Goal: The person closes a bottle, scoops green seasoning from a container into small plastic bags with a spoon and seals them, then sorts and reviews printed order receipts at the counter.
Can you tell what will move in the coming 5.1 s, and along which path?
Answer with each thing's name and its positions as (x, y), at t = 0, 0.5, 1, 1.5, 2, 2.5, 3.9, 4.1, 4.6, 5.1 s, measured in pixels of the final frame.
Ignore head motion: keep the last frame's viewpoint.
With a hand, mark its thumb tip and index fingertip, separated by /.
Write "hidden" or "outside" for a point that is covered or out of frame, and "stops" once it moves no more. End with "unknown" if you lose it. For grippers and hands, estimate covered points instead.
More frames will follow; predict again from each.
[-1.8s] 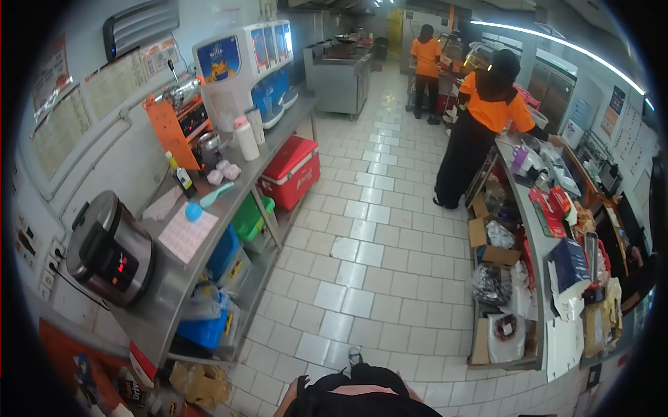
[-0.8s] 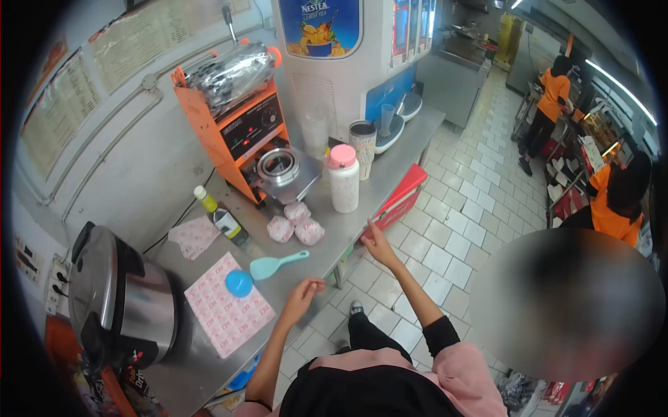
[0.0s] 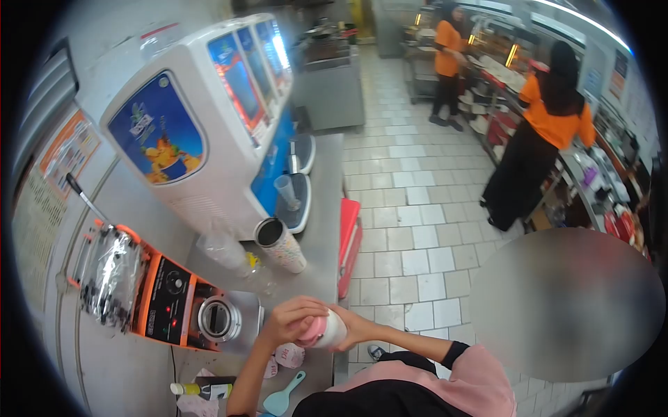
white bottle with pink bow pattern: (330, 329) (432, 387) outside hidden hidden hidden hidden hidden hidden hidden
pink bottle lid: (311, 329) (449, 407) hidden outside hidden outside outside stops
left hand: (314, 316)/(323, 312) (442, 375)/(449, 368) outside outside outside outside outside unknown
right hand: (332, 350)/(320, 307) (406, 399)/(446, 372) outside unknown

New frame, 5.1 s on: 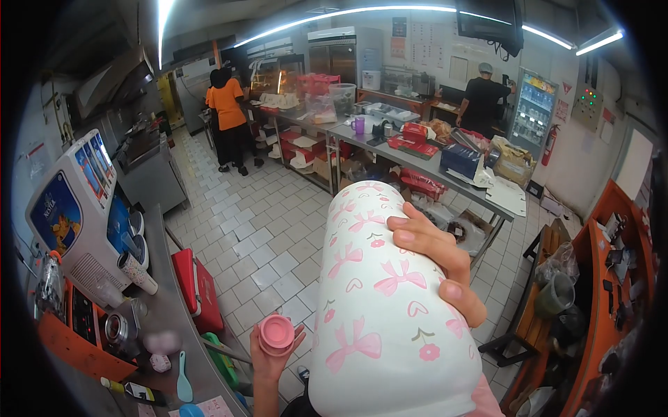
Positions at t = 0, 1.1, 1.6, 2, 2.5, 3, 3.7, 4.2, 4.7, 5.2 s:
white bottle with pink bow pattern: (388, 300) (385, 303) (367, 310) (278, 303) (209, 295) (184, 322) (134, 243) (129, 252) (147, 269) hidden
pink bottle lid: (276, 334) (272, 336) (250, 312) (207, 277) (174, 274) (137, 299) (116, 199) (120, 245) (127, 259) hidden
left hand: (253, 325)/(277, 316) (250, 326)/(275, 316) (234, 317)/(261, 303) (235, 310)/(226, 271) (179, 295)/(162, 264) (157, 318)/(154, 294) (139, 268)/(136, 260) (146, 279)/(140, 273) (224, 295)/(226, 288) (372, 288)/(387, 285)
right hand: (411, 310)/(409, 247) (406, 315)/(409, 255) (361, 302)/(367, 256) (286, 335)/(279, 276) (229, 326)/(214, 280) (204, 332)/(178, 313) (157, 293)/(144, 278) (148, 306)/(138, 282) (333, 339)/(340, 336) (407, 359)/(407, 359)

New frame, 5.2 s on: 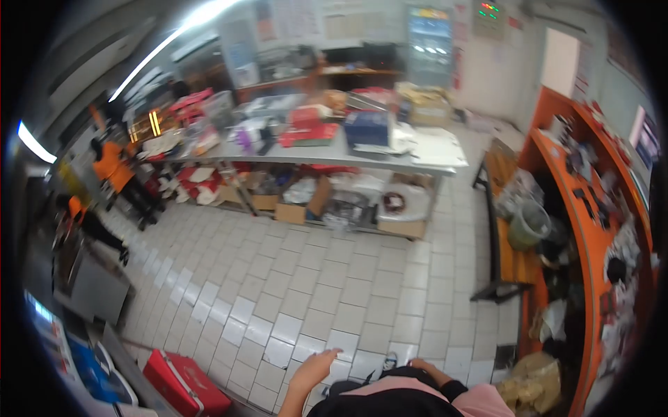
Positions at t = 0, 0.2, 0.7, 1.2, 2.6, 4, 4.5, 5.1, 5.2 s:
stack of small clear zip bags: hidden hidden (555, 147) (555, 147) (561, 148) (534, 116) (525, 131) (517, 150) (512, 152)
clear packet wrapper with blue and red label: hidden hidden (555, 147) (555, 147) (559, 149) (527, 130) (523, 146) (534, 191) (523, 192)
left hand: (327, 362)/(342, 351) (396, 315)/(409, 300) (447, 251)/(452, 249) (497, 204)/(502, 204) (556, 154)/(557, 153) (524, 128)/(536, 127) (524, 136)/(530, 143) (528, 178)/(530, 179) (521, 182)/(522, 184)
right hand: (406, 366)/(406, 363) (432, 334)/(434, 335) (455, 215)/(448, 209) (504, 196)/(503, 195) (529, 199)/(529, 204) (527, 127)/(530, 131) (519, 137)/(518, 139) (511, 149)/(510, 153) (506, 150)/(505, 154)

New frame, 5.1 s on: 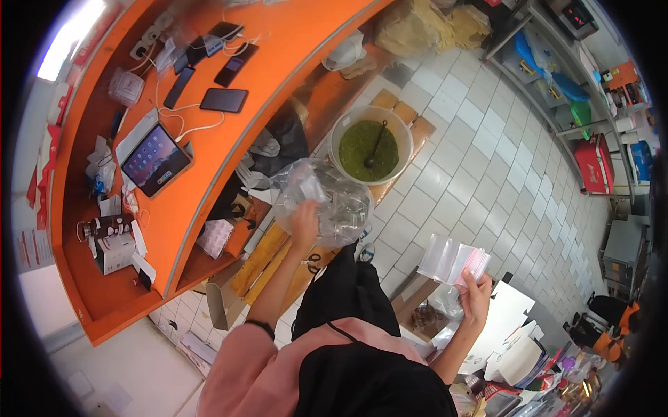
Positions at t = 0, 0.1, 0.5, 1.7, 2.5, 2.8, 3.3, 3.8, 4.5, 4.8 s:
stack of small clear zip bags: (455, 262) (446, 258) (426, 251) (330, 309) (315, 363) (317, 334) (324, 340) (328, 351) (297, 296) (272, 253)
clear packet wrapper with blue and red label: (310, 189) (312, 208) (318, 211) stops
black-handled scissors: (312, 264) (312, 264) (309, 272) (214, 146) (211, 152) stops
small clear zip bag: hidden hidden hidden hidden hidden (344, 293) (356, 290) (347, 286) (331, 268) (305, 235)
left hand: (314, 218)/(314, 213) (319, 226)/(318, 221) (302, 263)/(301, 257) (212, 141)/(207, 127) (346, 290)/(354, 286) (350, 277)/(355, 276) (346, 283)/(350, 277) (342, 290)/(348, 285) (319, 270)/(337, 261) (300, 241)/(309, 226)
right hand: (467, 271)/(463, 265) (461, 278)/(458, 273) (442, 277)/(441, 276) (357, 301)/(361, 296) (337, 307)/(344, 305) (341, 307)/(345, 305) (351, 302)/(353, 301) (342, 294)/(341, 292) (328, 275)/(337, 268) (310, 243)/(316, 238)

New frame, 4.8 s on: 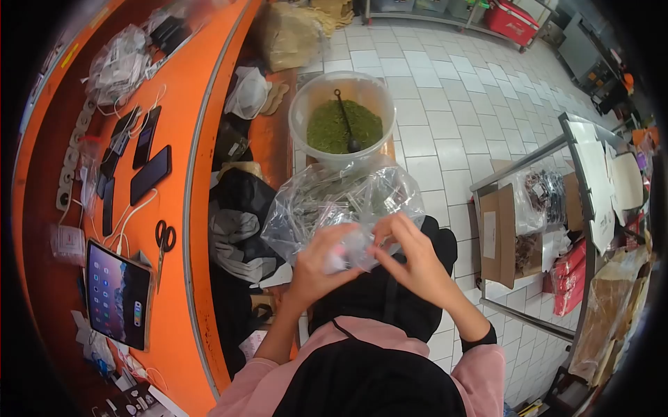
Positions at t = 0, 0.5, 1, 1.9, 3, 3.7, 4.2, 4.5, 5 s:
stack of small clear zip bags: (336, 257) (248, 229) (247, 224) (281, 142) (334, 109) (342, 117) (308, 101) (302, 133) (340, 171)
black long-handled spoon: (345, 122) (345, 122) (340, 123) (370, 113) (373, 97) (366, 122) (344, 141) stops
small clear zip bag: (358, 248) (270, 221) (265, 217) (298, 135) (351, 108) (351, 120) (327, 108) (329, 151) (371, 201)
left hand: (358, 267)/(354, 229) (281, 234)/(256, 206) (277, 224)/(253, 205) (309, 144)/(291, 125) (355, 120)/(344, 96) (360, 124)/(353, 104) (329, 106)/(318, 92) (315, 147)/(326, 114) (368, 191)/(358, 156)
right hand: (375, 252)/(379, 234) (347, 116)/(350, 114) (329, 114)/(334, 110) (389, 103)/(380, 109) (374, 94)/(374, 93) (386, 108)/(383, 104) (369, 128)/(378, 104) (328, 175)/(327, 159) (377, 220)/(385, 207)

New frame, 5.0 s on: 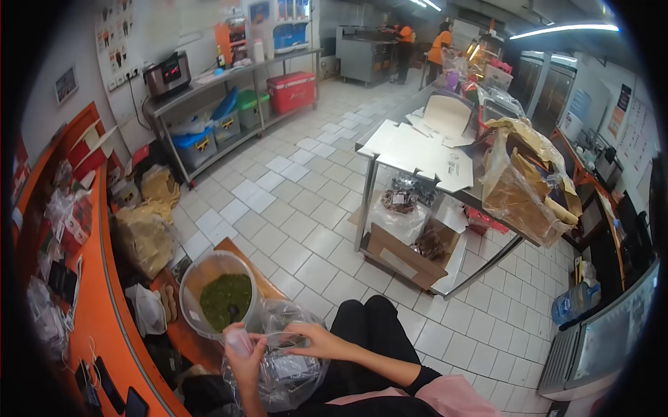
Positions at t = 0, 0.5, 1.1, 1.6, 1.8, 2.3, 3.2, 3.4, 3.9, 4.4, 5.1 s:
stack of small clear zip bags: (239, 341) (271, 349) (221, 359) (307, 331) (329, 332) (339, 331) (348, 341) (357, 345) (329, 343) (235, 352) (177, 359)
black long-handled spoon: (232, 314) (232, 314) (232, 314) (232, 314) (232, 314) (232, 314) (232, 314) (232, 314) (232, 314) (232, 314) (214, 311)
small clear zip bag: (273, 342) (291, 338) (277, 348) (285, 354) stops
small clear zip bag: hidden hidden hidden hidden (341, 329) (353, 328) (371, 315) (365, 315) (340, 327) (244, 337) (180, 346)
left hand: (265, 339)/(241, 325) (300, 349)/(276, 334) (234, 354)/(231, 348) (323, 327)/(324, 320) (343, 328)/(344, 322) (354, 328)/(348, 327) (364, 339)/(361, 333) (357, 344)/(352, 337) (343, 343)/(329, 316) (260, 349)/(233, 329) (191, 349)/(172, 342)
right hand: (286, 350)/(284, 339) (312, 347)/(308, 341) (294, 351)/(288, 343) (331, 337)/(331, 332) (351, 333)/(350, 326) (368, 331)/(369, 329) (371, 338)/(370, 337) (365, 333)/(366, 330) (349, 334)/(342, 320) (239, 311)/(232, 303) (215, 314)/(217, 317)

